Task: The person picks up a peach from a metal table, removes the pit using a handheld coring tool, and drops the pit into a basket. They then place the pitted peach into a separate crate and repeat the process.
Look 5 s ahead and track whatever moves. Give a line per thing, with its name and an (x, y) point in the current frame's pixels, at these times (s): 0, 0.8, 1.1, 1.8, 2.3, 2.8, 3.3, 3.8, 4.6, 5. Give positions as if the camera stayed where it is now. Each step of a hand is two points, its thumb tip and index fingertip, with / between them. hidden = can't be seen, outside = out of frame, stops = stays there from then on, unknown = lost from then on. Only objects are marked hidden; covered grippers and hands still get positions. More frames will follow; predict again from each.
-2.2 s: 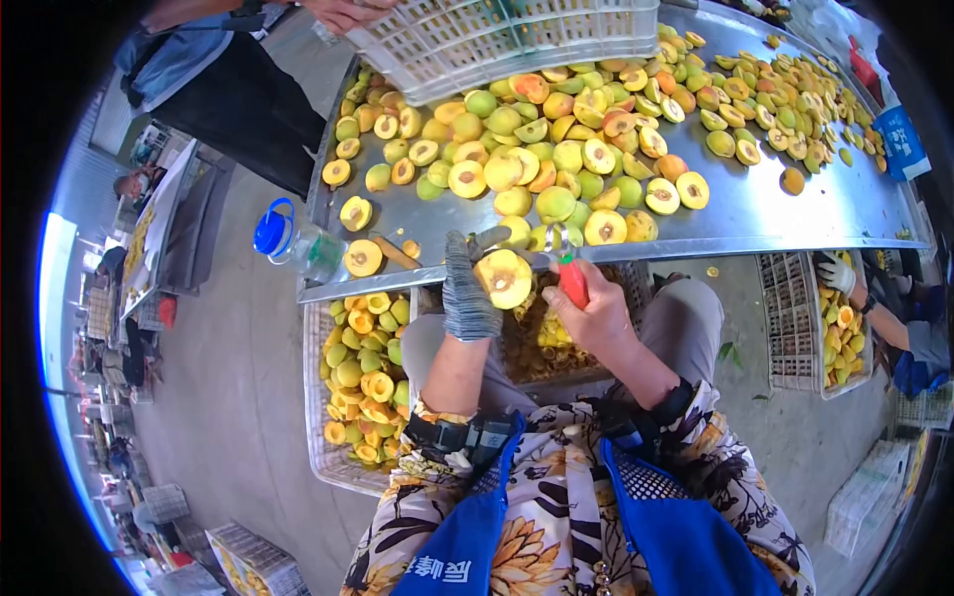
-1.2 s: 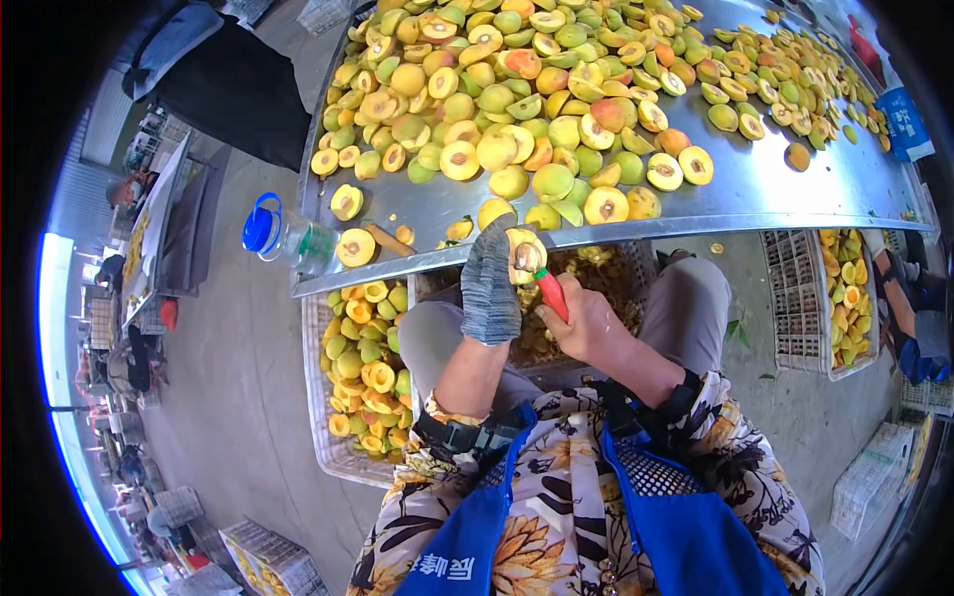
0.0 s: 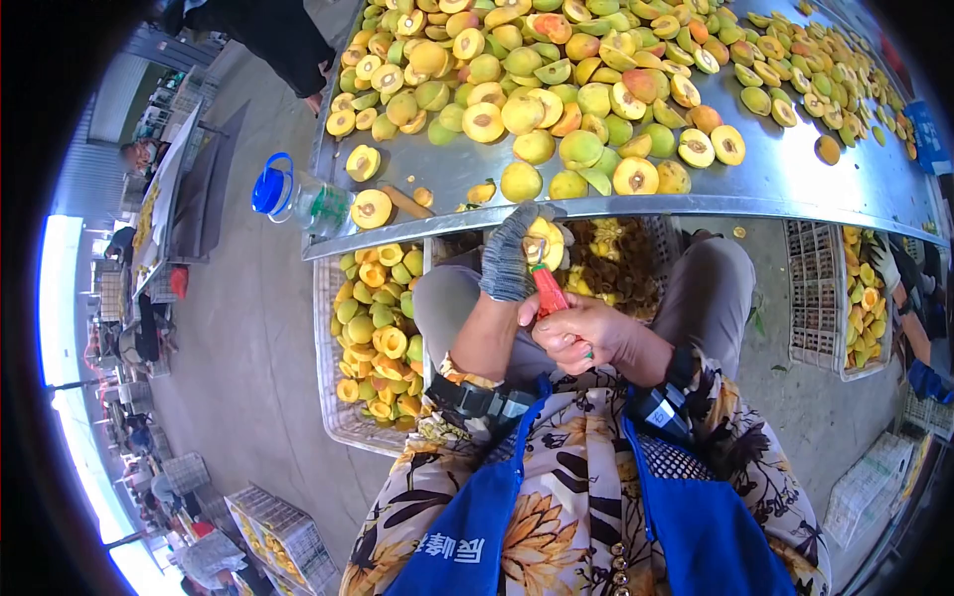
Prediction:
red-handled coring tool: (547, 289) (602, 283) (601, 252) (554, 215) (563, 252) (557, 268) (549, 285) (541, 297) (570, 289) (591, 274)
yellow peach half: (520, 182) (540, 139) (514, 166) (524, 204) (544, 200) (533, 221) (534, 236) (524, 246) hidden hidden
left hand: (530, 208)/(552, 216) (552, 187)/(539, 165) (474, 153)/(509, 159) (484, 194)/(517, 185) (514, 196)/(524, 179) (520, 201)/(536, 197) (536, 224)/(537, 210) (521, 217)/(542, 225) (477, 136)/(458, 108) (499, 143)/(470, 117)
right hand: (541, 331)/(527, 319) (606, 294)/(611, 283) (585, 271)/(597, 237) (528, 231)/(548, 209) (552, 274)/(569, 258) (558, 290)/(558, 274) (539, 318)/(539, 313) (538, 341)/(528, 333) (582, 298)/(583, 287) (591, 289)/(602, 282)

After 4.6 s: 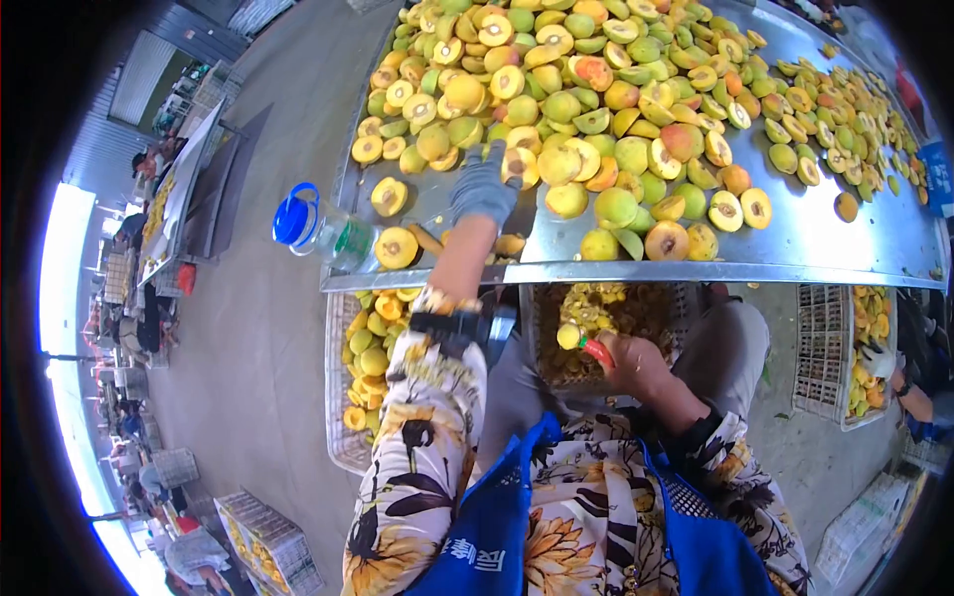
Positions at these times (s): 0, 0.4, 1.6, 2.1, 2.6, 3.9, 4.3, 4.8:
red-handled coring tool: (595, 350) (617, 338) (639, 328) (632, 327) (598, 358) (612, 336) (604, 345) (576, 359)
yellow peach half: (517, 167) (529, 183) (584, 342) (586, 347) (565, 327) (566, 313) (584, 312) (567, 330)
left hand: (514, 186)/(495, 153) (532, 193)/(505, 162) (557, 319)/(576, 312) (557, 321)/(595, 332) (546, 304)/(555, 294) (539, 290)/(551, 281) (565, 301)/(567, 282) (561, 292)/(569, 290)
right hand: (606, 359)/(608, 349) (615, 352)/(627, 346) (621, 341)/(612, 336) (608, 345)/(606, 338) (586, 379)/(603, 357) (602, 351)/(617, 327) (593, 361)/(610, 344) (580, 377)/(584, 355)

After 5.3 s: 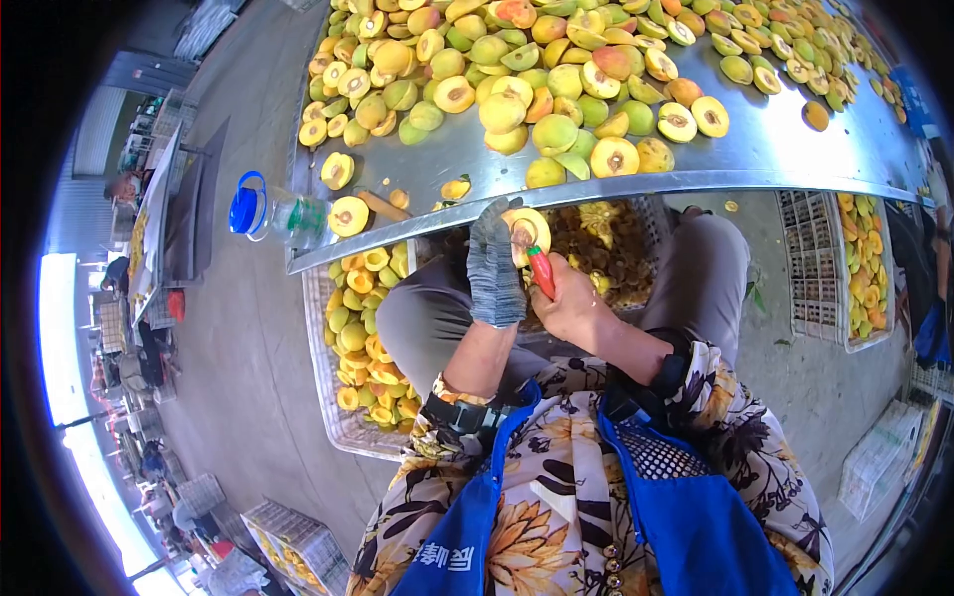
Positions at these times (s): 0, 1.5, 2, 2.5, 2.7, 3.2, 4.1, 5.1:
red-handled coring tool: (541, 271) (526, 291) (529, 297) (522, 288) (517, 295) (510, 296) (523, 285) (515, 287)
yellow peach half: (526, 237) (502, 265) (521, 274) (503, 264) (509, 271) (503, 263) (503, 259) (498, 255)
left hand: (495, 222)/(499, 209) (485, 240)/(500, 232) (510, 247)/(518, 243) (477, 235)/(490, 230) (482, 237)/(497, 239) (474, 235)/(489, 235) (480, 233)/(492, 231) (463, 230)/(486, 227)
right hand: (537, 291)/(542, 274) (528, 319)/(523, 309) (528, 326)/(527, 319) (529, 310)/(526, 301) (520, 322)/(520, 315) (507, 325)/(509, 315) (516, 314)/(522, 301) (505, 315)/(510, 304)

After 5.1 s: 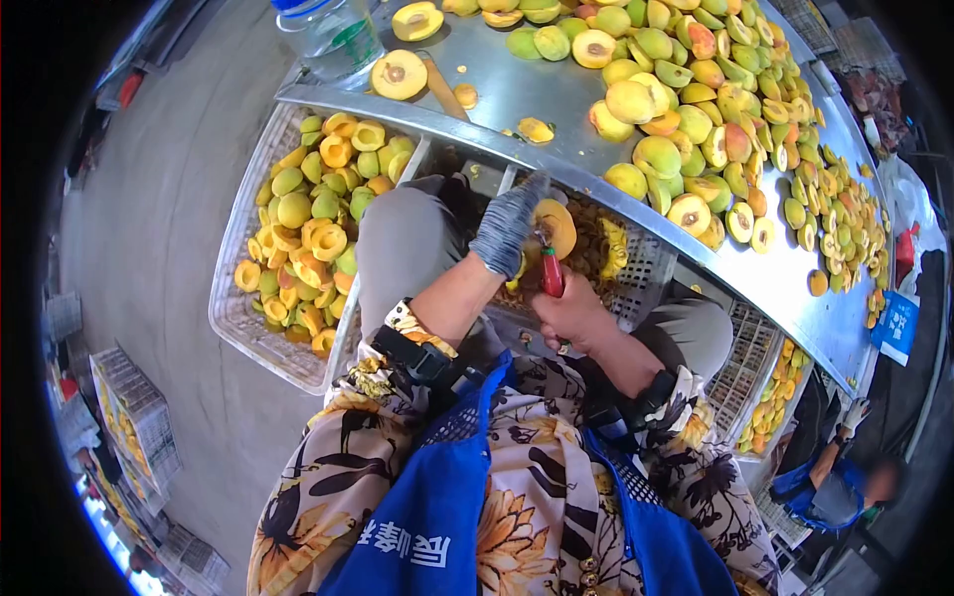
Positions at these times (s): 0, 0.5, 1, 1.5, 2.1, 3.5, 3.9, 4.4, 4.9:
red-handled coring tool: (552, 271) (557, 280) (539, 286) (541, 268) (589, 287) (665, 263) (635, 255) (612, 290) (596, 291)
yellow peach half: (553, 229) (559, 241) (561, 246) (546, 229) (417, 203) hidden hidden hidden hidden
yellow peach half: (629, 101) (629, 101) (629, 101) (629, 101) (629, 101) (588, 230) (586, 231) (605, 246) (588, 245)
left hand: (540, 182)/(555, 193) (563, 207)/(572, 205) (559, 229)/(563, 207) (518, 173)/(540, 181) (343, 166)/(391, 155) (627, 164)/(633, 192) (605, 207)/(608, 207) (615, 214)/(624, 209) (614, 215)/(619, 227)
right hand: (527, 295)/(531, 283) (540, 299)/(550, 291) (523, 314)/(519, 305) (523, 304)/(520, 295) (574, 301)/(585, 305) (642, 271)/(666, 241) (613, 266)/(618, 253) (597, 305)/(611, 293) (585, 314)/(588, 299)

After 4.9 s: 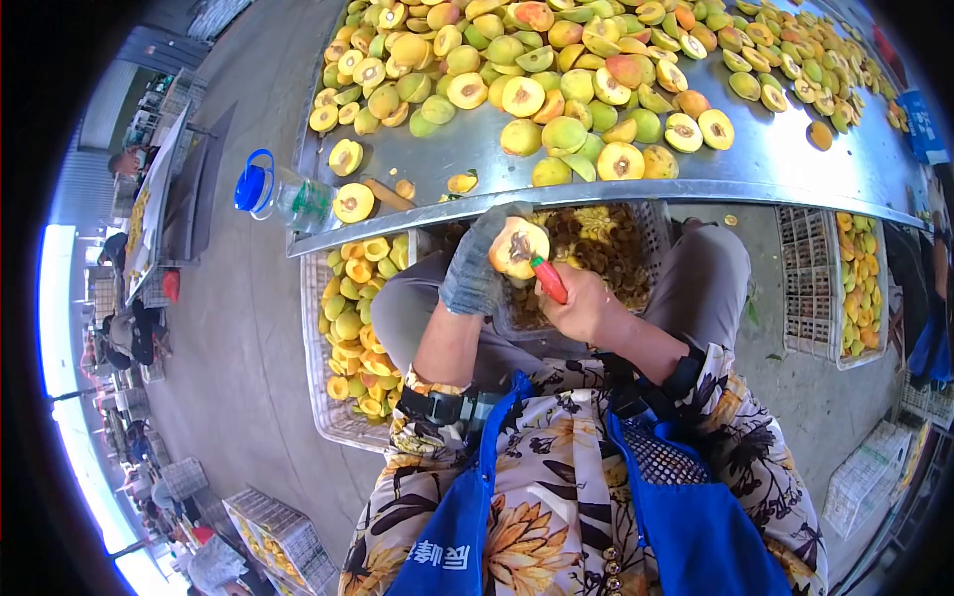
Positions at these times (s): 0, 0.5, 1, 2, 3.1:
yellow peach half: (519, 247) (521, 271) (525, 263) (516, 238) (373, 280)
left hand: (505, 216)/(525, 220) (522, 230)/(535, 235) (515, 222)/(527, 229) (499, 202)/(504, 201) (377, 263)/(368, 253)
right hand: (547, 301)/(545, 289) (547, 314)/(540, 306) (540, 329)/(529, 322) (530, 333)/(517, 328) (549, 306)/(554, 289)

